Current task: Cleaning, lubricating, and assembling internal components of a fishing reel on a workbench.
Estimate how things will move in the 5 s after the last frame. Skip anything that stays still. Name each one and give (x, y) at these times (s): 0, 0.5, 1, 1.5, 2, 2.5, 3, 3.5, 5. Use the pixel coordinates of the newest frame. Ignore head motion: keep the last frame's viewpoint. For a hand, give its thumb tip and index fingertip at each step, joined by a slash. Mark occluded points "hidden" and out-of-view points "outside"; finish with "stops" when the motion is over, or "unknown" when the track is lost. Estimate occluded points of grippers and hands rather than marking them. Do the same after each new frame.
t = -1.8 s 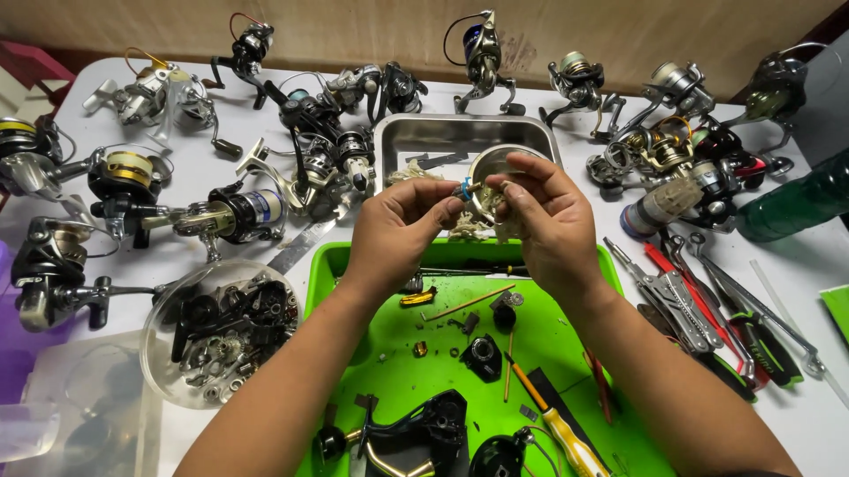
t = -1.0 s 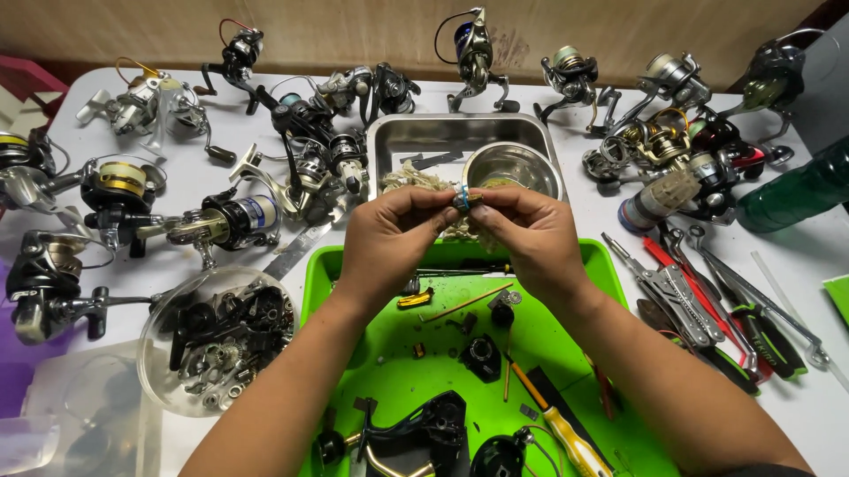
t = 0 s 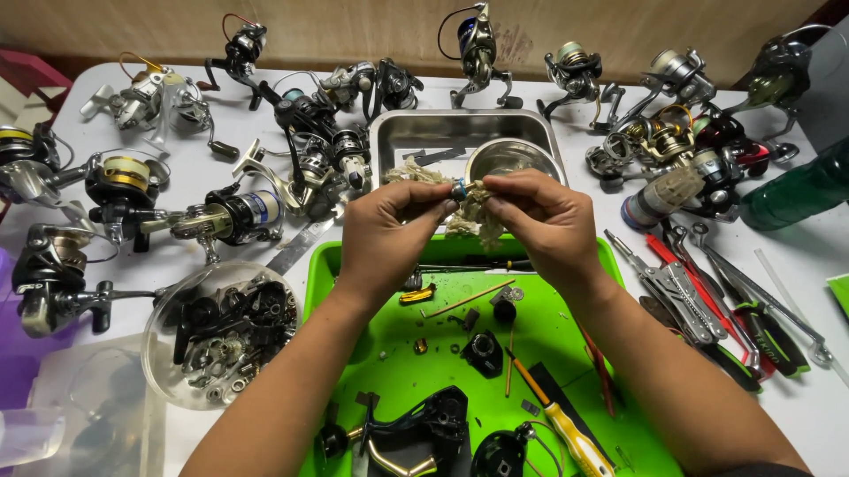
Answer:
small pinion gear with blue bearing: (459, 191) (467, 197) (468, 200) (469, 204) (464, 202) (464, 201) (468, 205) (468, 201) (447, 178)
dirty beige cleaning rag: (480, 212) (482, 218) (482, 227) (480, 231) (493, 198) (482, 211) (477, 229) (476, 227) (466, 203)
left hand: (452, 204)/(452, 184) (456, 210)/(463, 200) (458, 211)/(462, 196) (466, 211)/(467, 185) (464, 207)/(462, 183) (459, 207)/(459, 190) (473, 211)/(470, 189) (466, 204)/(462, 187) (438, 184)/(448, 179)
right hand: (486, 202)/(487, 179) (480, 203)/(480, 184) (474, 206)/(477, 191) (475, 209)/(477, 193) (505, 182)/(509, 166) (473, 213)/(477, 181) (475, 212)/(474, 195) (472, 211)/(469, 192) (468, 204)/(467, 216)

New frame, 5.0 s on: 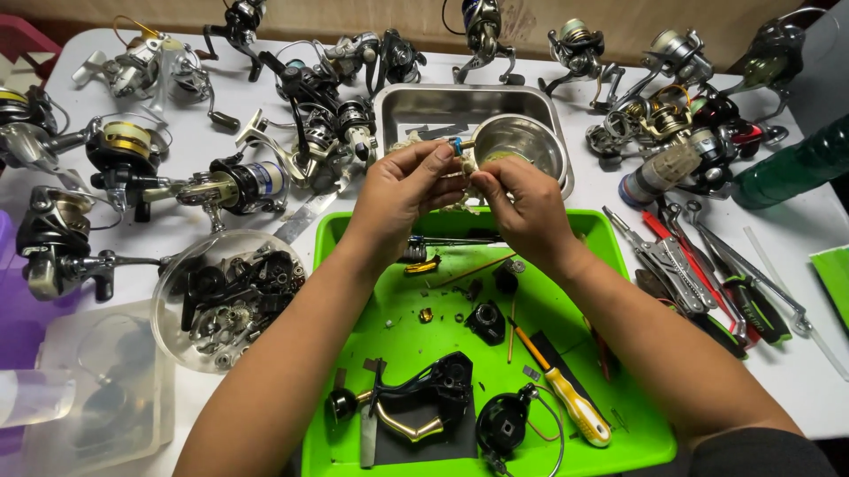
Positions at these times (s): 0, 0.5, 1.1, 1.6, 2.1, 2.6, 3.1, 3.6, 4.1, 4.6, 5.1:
small pinion gear with blue bearing: (456, 146) (461, 151) (469, 166) (473, 168) (477, 169) (479, 175) (478, 175) (481, 177) (483, 174) (479, 167) (469, 162)
dirty beige cleaning rag: (475, 171) (474, 171) (481, 180) (471, 183) (482, 181) (484, 190) (481, 190) (476, 193) (477, 189) (471, 184) (480, 178)
left hand: (448, 151)/(457, 148) (455, 155)/(459, 147) (466, 170)/(465, 151) (465, 170)/(466, 149) (468, 176)/(471, 154) (467, 179)/(472, 157) (465, 179)/(472, 158) (466, 185)/(474, 162) (465, 180)/(476, 160) (463, 174)/(473, 153) (455, 164)/(462, 155)
right hand: (477, 172)/(475, 185) (485, 171)/(482, 152) (481, 173)/(482, 150) (486, 173)/(485, 155) (487, 175)/(488, 161) (484, 180)/(485, 166) (482, 181)/(483, 167) (485, 179)/(487, 170) (485, 178)/(487, 167) (487, 173)/(489, 160) (492, 170)/(492, 154)

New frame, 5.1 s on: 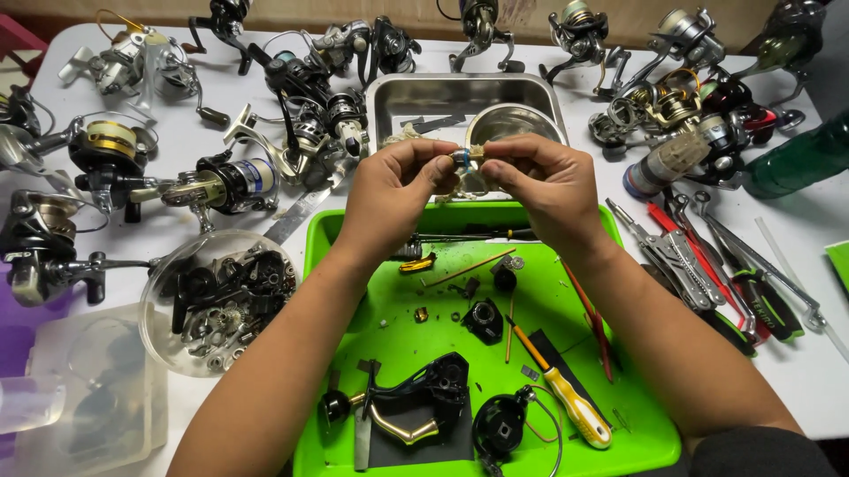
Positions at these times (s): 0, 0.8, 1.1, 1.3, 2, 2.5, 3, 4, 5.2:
small pinion gear with blue bearing: (462, 158) (452, 149) (457, 153) (455, 154) (476, 154) (466, 160) (461, 168) (479, 161) (486, 152)
dirty beige cleaning rag: (474, 175) (480, 162) (468, 176) (466, 181) (447, 166) (449, 158) (449, 162) (443, 160) (440, 136)
left hand: (447, 161)/(455, 151) (446, 162)/(456, 153) (452, 163)/(460, 158) (453, 164)/(460, 155) (437, 152)/(445, 138) (452, 168)/(449, 132) (450, 166)/(454, 142) (434, 153)/(437, 126) (484, 129)/(489, 117)
right hand: (486, 166)/(486, 149) (497, 154)/(494, 130) (476, 175)/(477, 152) (466, 182)/(468, 162) (490, 159)/(485, 145) (476, 163)/(472, 156) (477, 169)/(467, 169) (494, 158)/(490, 189) (499, 150)/(484, 164)

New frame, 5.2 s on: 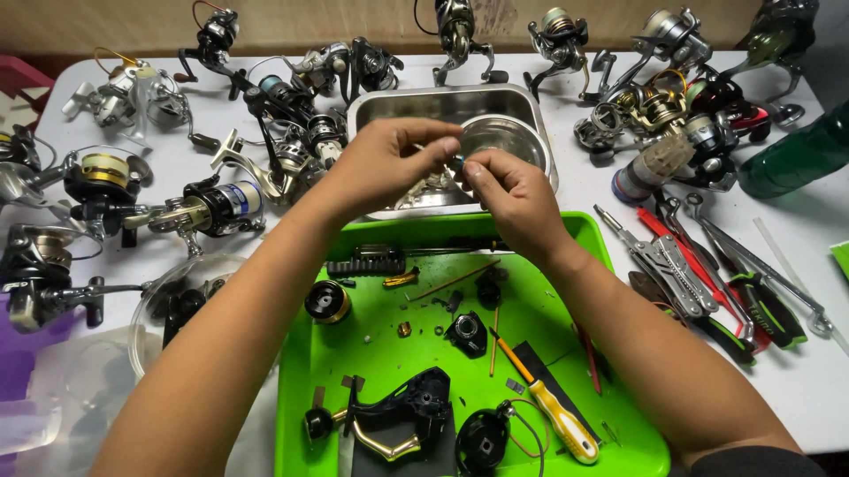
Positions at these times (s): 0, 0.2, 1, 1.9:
small pinion gear with blue bearing: (456, 164) (450, 173) (438, 208) (451, 218)
left hand: (451, 143)/(458, 129) (445, 180)/(452, 161) (438, 221)/(444, 196) (436, 230)/(446, 218)
right hand: (469, 162)/(456, 176) (451, 176)/(441, 193) (449, 201)/(442, 208) (471, 214)/(463, 207)

